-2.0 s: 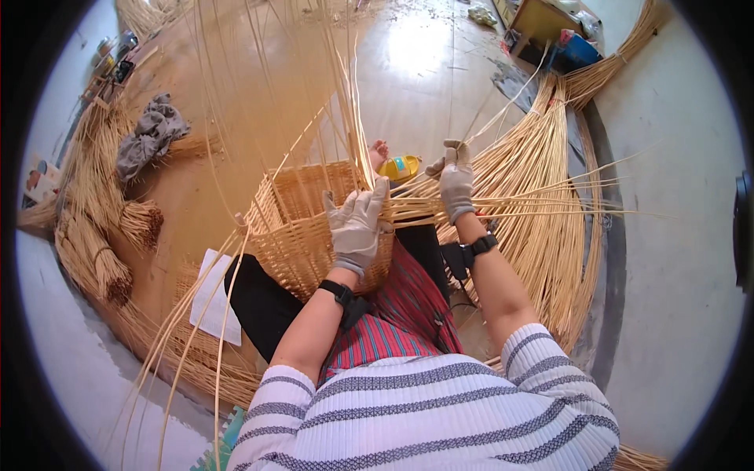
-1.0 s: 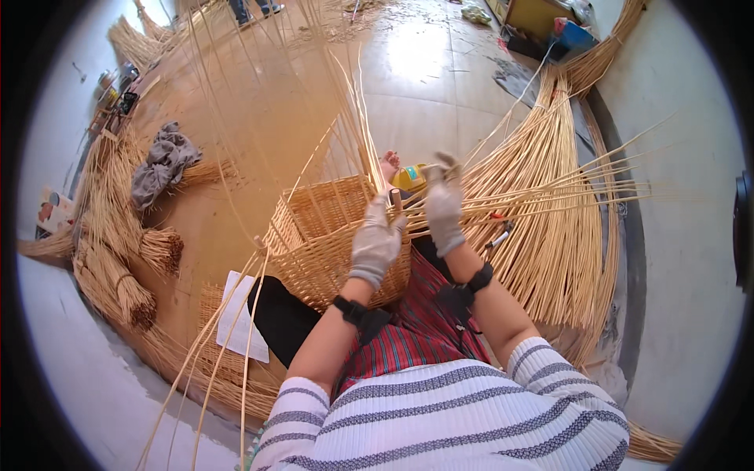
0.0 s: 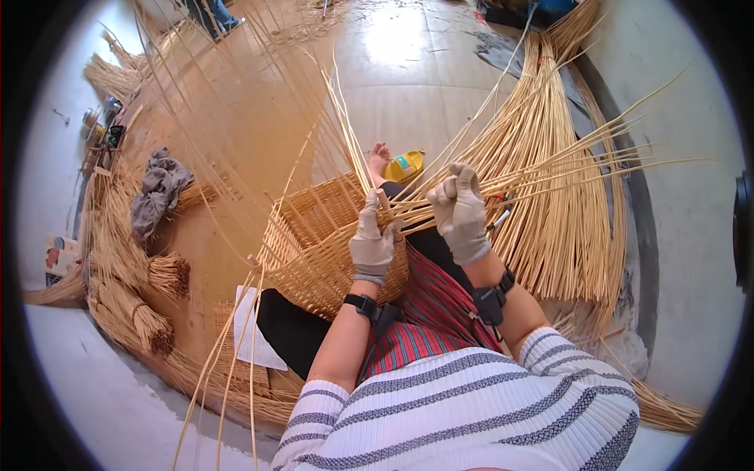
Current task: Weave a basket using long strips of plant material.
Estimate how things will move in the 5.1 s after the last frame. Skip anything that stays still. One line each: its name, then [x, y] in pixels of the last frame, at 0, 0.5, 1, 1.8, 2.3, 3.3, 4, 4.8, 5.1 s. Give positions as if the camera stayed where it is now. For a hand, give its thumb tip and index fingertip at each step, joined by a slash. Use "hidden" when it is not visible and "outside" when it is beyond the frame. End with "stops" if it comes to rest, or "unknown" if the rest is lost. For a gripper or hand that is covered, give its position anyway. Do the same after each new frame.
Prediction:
left hand: [395, 223]/[372, 191] [387, 226]/[374, 207] [389, 242]/[387, 227] [337, 238]/[341, 228] [338, 221]/[341, 214] [291, 291]/[276, 286] [273, 285]/[262, 257] [300, 268]/[280, 260] [293, 264]/[281, 261]
right hand: [469, 166]/[452, 165] [329, 253]/[324, 242] [391, 209]/[387, 195] [389, 220]/[389, 186] [372, 214]/[386, 180] [388, 204]/[387, 181] [275, 358]/[283, 346] [352, 226]/[353, 225] [267, 224]/[255, 210]

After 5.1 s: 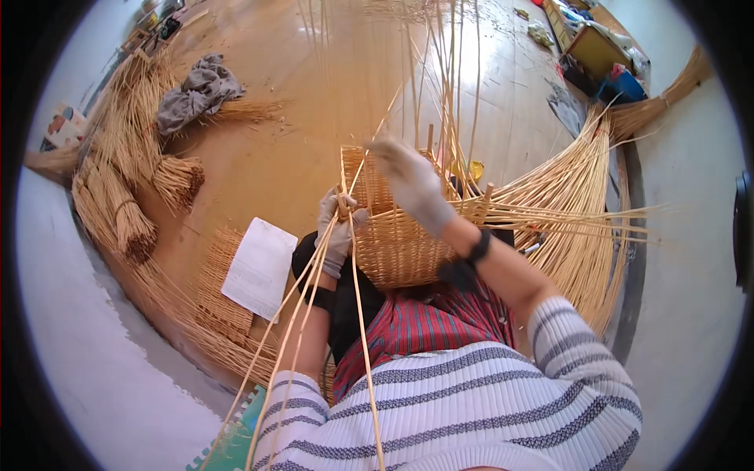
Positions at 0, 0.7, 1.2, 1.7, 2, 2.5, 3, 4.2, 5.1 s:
left hand: [366, 214]/[352, 206] [362, 210]/[342, 192] [401, 200]/[394, 208] [413, 195]/[401, 182] [445, 187]/[438, 199] [411, 226]/[410, 207] [354, 235]/[338, 210] [370, 228]/[351, 201] [372, 205]/[359, 189]
right hand: [382, 161]/[375, 142] [439, 207]/[447, 189] [437, 179]/[442, 158] [497, 210]/[493, 206] [465, 138]/[469, 109] [430, 213]/[424, 202] [339, 154]/[371, 140] [417, 202]/[408, 209] [456, 197]/[456, 188]

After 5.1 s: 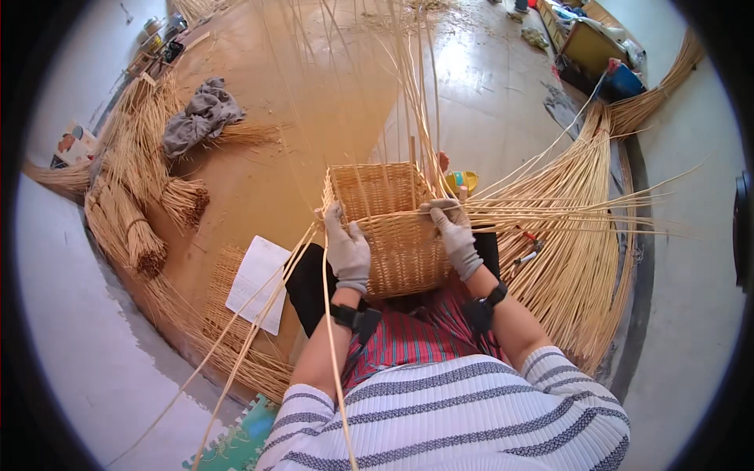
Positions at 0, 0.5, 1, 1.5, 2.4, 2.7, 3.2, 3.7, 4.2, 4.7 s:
left hand: [351, 220]/[337, 206] [397, 200]/[389, 202] [437, 225]/[450, 195] [340, 236]/[335, 232] [338, 237]/[336, 222] [338, 229]/[335, 222] [340, 227]/[330, 214] [355, 251]/[353, 236] [381, 208]/[379, 217] [381, 205]/[377, 213]
right hand: [435, 209]/[435, 200] [427, 155]/[433, 132] [471, 165]/[481, 138] [431, 221]/[427, 208] [404, 218]/[400, 219] [342, 178]/[332, 155] [363, 231]/[362, 215] [346, 234]/[349, 218] [384, 156]/[385, 130] [388, 152]/[380, 131]

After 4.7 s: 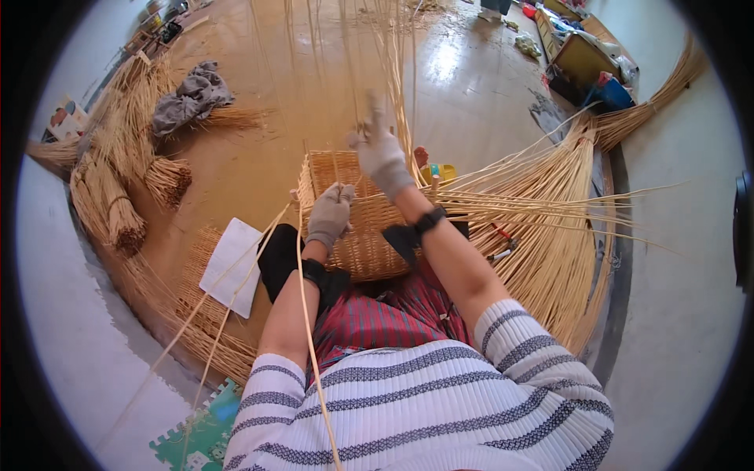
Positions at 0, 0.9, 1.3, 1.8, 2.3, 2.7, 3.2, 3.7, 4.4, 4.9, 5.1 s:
left hand: [354, 188]/[350, 197] [396, 193]/[389, 190] [308, 212]/[296, 201] [304, 225]/[290, 215] [318, 227]/[326, 193] [315, 207]/[335, 175] [358, 218]/[371, 188] [406, 196]/[426, 174] [387, 190]/[393, 186] [383, 203]/[387, 193] [293, 213]/[288, 211]
right hand: [363, 137]/[356, 117] [431, 218]/[438, 197] [320, 272]/[302, 244] [379, 187]/[382, 187] [351, 140]/[360, 103] [378, 207]/[378, 197] [417, 158]/[415, 147] [483, 146]/[479, 139] [427, 183]/[444, 144] [424, 171]/[433, 175] [425, 169]/[434, 156]

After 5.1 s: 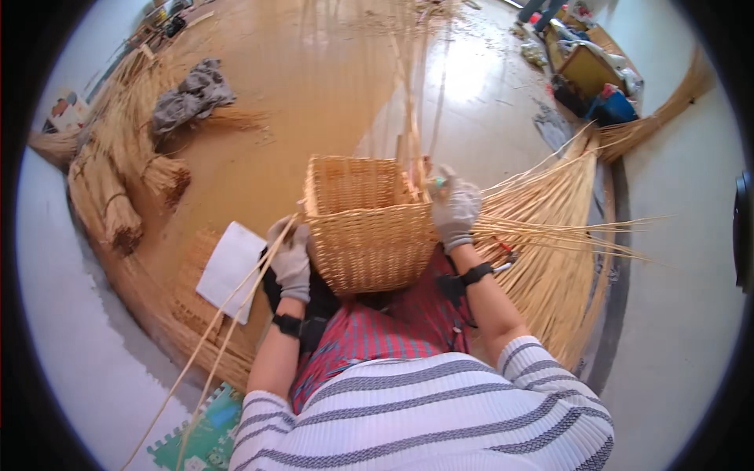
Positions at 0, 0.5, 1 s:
right hand: [435, 185]/[444, 172] [410, 219]/[421, 194] [409, 220]/[420, 195]

